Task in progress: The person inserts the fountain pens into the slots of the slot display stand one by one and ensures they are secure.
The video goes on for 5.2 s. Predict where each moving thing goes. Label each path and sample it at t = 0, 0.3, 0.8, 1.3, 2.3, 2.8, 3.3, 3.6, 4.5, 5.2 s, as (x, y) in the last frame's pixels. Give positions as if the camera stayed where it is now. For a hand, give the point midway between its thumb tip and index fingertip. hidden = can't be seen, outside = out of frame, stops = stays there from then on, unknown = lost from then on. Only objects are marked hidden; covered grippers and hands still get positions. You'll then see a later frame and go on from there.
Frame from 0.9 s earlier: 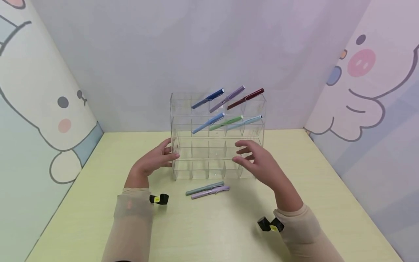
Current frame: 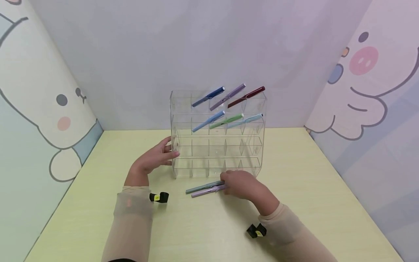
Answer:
pale lavender fountain pen: (210, 191) (210, 191) (211, 190) (213, 182) (233, 144) (228, 135) (219, 139) (215, 141) (208, 144) (208, 144)
right hand: (225, 192) (226, 192) (226, 190) (221, 179) (249, 138) (241, 128) (229, 131) (225, 134) (218, 140) (221, 136)

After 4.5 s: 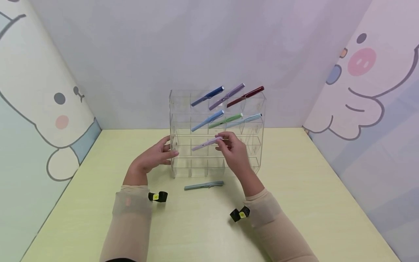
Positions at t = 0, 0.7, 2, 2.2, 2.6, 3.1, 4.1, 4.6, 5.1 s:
gray-green fountain pen: (204, 186) (204, 186) (204, 186) (204, 186) (204, 185) (204, 184) (233, 155) (250, 133) (237, 139)
right hand: (217, 139) (220, 136) (215, 184) (215, 187) (216, 191) (216, 187) (247, 151) (264, 128) (248, 133)

